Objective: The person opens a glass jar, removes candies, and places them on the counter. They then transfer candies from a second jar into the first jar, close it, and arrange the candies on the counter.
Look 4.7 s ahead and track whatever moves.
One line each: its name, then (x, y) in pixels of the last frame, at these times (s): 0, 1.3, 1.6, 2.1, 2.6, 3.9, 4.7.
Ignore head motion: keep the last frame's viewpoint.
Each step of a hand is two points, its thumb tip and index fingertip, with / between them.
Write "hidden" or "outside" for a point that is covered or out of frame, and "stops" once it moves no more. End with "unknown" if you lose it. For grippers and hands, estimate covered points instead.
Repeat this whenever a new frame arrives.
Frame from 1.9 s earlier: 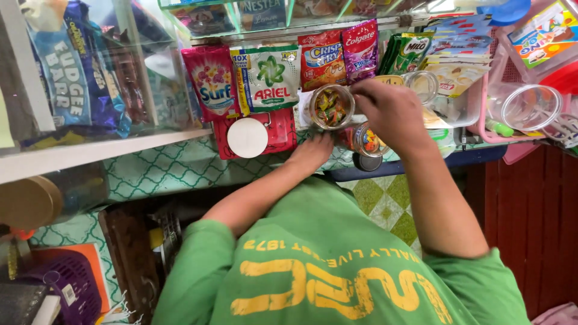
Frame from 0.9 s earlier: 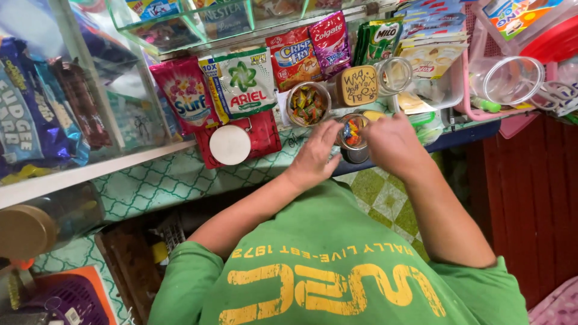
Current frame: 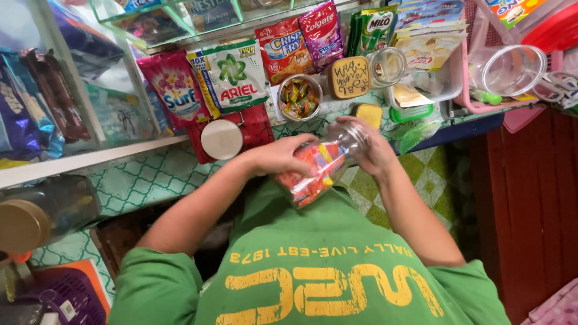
clear glass jar: (321, 165) (313, 153) (327, 143) (328, 137) (323, 138) (281, 162) (297, 174)
black round jar lid: hidden hidden hidden (358, 144) (379, 137) (361, 134) (361, 134)
bunch of orange wrapped candies: (312, 173) (312, 158) (330, 141) (337, 120) (341, 120) (318, 127) (318, 127)
left hand: (318, 180)/(321, 148) (309, 143)/(312, 146) (317, 131)/(326, 142) (317, 123)/(325, 136) (311, 126)/(318, 138) (262, 148)/(281, 159) (286, 152)/(297, 172)
right hand: (354, 124)/(340, 119) (336, 111)/(322, 117) (352, 108)/(339, 107) (344, 156)/(350, 140) (354, 136)/(353, 136) (327, 163)/(329, 151) (316, 133)/(302, 138)

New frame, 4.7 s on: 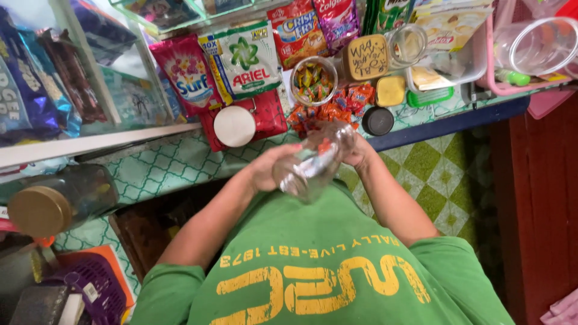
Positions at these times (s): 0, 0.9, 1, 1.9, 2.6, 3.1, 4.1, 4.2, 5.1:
clear glass jar: (313, 161) (268, 167) (254, 168) (268, 171) (294, 156) (291, 145) (301, 153) stops
left hand: (302, 137)/(313, 159) (269, 182)/(281, 152) (255, 195)/(268, 155) (283, 191)/(255, 153) (305, 165)/(281, 140) (304, 168)/(271, 136) (316, 162)/(298, 136) (315, 162)/(298, 135) (318, 168)/(304, 142)
right hand: (332, 120)/(317, 125) (327, 130)/(320, 122) (312, 133)/(303, 124) (295, 130)/(294, 131) (316, 131)/(319, 135) (283, 175)/(282, 175) (327, 147)/(325, 130) (328, 151)/(325, 134) (301, 135)/(303, 128)

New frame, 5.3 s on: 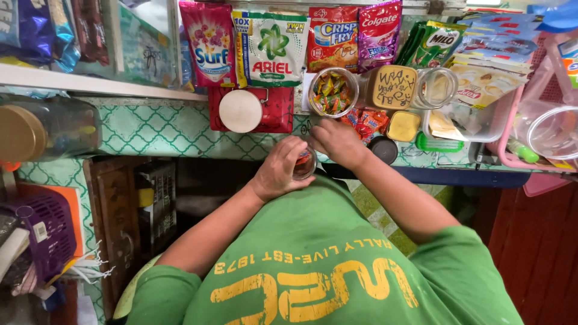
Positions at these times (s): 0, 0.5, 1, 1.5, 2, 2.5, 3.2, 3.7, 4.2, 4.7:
clear glass jar: (302, 162) (314, 145) (321, 144) (321, 145) (323, 145) (323, 145) (324, 144) (320, 143) (314, 145) (318, 141)
black round jar lid: (383, 150) (383, 150) (383, 150) (396, 155) (408, 154) stops
left hand: (317, 176)/(309, 143) (327, 159)/(311, 120) (331, 161)/(318, 121) (332, 161)/(319, 123) (334, 162)/(320, 124) (335, 162)/(321, 124) (334, 161)/(322, 123) (332, 160)/(316, 119) (326, 163)/(312, 117) (326, 161)/(313, 119)
right hand: (310, 140)/(314, 132) (326, 137)/(319, 132) (356, 151)/(352, 146) (384, 162)/(406, 149) (333, 156)/(335, 146) (339, 128)/(337, 125) (348, 126)/(350, 129) (335, 139)/(332, 137) (306, 153)/(305, 146) (309, 159)/(309, 151)

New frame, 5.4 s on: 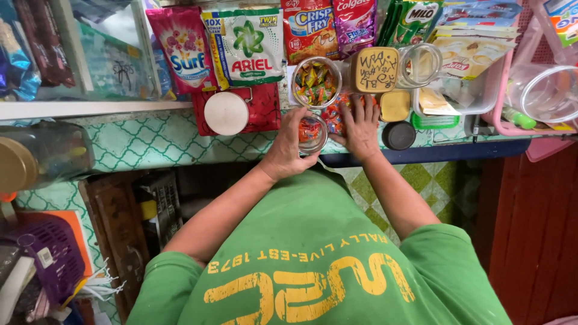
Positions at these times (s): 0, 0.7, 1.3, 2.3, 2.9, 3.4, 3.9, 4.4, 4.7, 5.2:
right hand: (326, 134)/(342, 102) (355, 110)/(349, 108) (295, 137)/(290, 130) (339, 129)/(345, 111) (339, 110)/(329, 104) (353, 115)/(345, 105) (321, 129)/(308, 112) (311, 130)/(301, 123) (304, 124)/(298, 118) (352, 123)/(340, 115)

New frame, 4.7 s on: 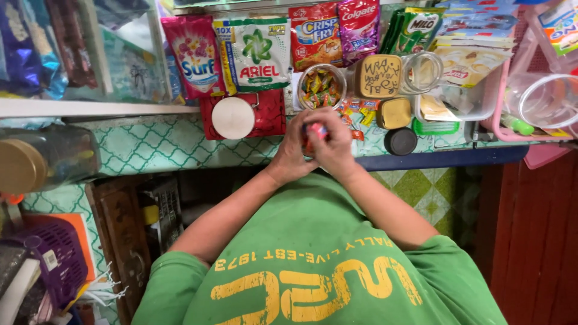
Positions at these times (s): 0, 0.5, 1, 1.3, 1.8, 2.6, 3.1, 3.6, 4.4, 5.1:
right hand: (311, 125)/(306, 119) (356, 126)/(345, 118) (333, 130)/(335, 113) (326, 127)/(326, 116) (330, 131)/(331, 113) (331, 122)/(334, 117) (324, 114)/(324, 107) (294, 147)/(301, 134) (362, 128)/(363, 113) (351, 140)/(356, 134)

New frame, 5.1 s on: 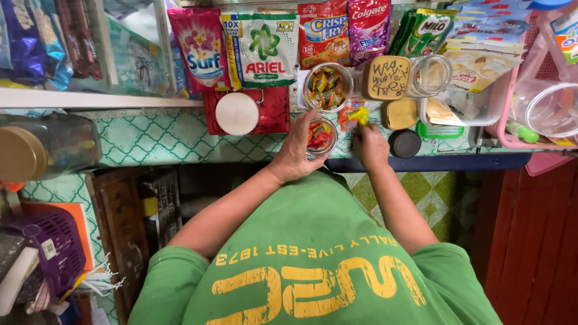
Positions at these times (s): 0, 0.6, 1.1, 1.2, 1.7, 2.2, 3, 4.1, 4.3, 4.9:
black round jar lid: (405, 144) (405, 144) (405, 144) (405, 144) (405, 144) (405, 144) (396, 142) (354, 126) stops
bunch of orange wrapped candies: (353, 116) (353, 116) (344, 117) (345, 118) (352, 127) (338, 133) (300, 150) (289, 153) (290, 154) (313, 160)
right hand: (355, 139)/(360, 133) (460, 100)/(471, 96) (337, 122)/(342, 103) (335, 120)/(340, 107) (357, 125)/(361, 108) (308, 134)/(307, 132) (383, 152)/(407, 137) (428, 111)/(451, 76) (414, 109)/(431, 80) (424, 114)/(444, 88)

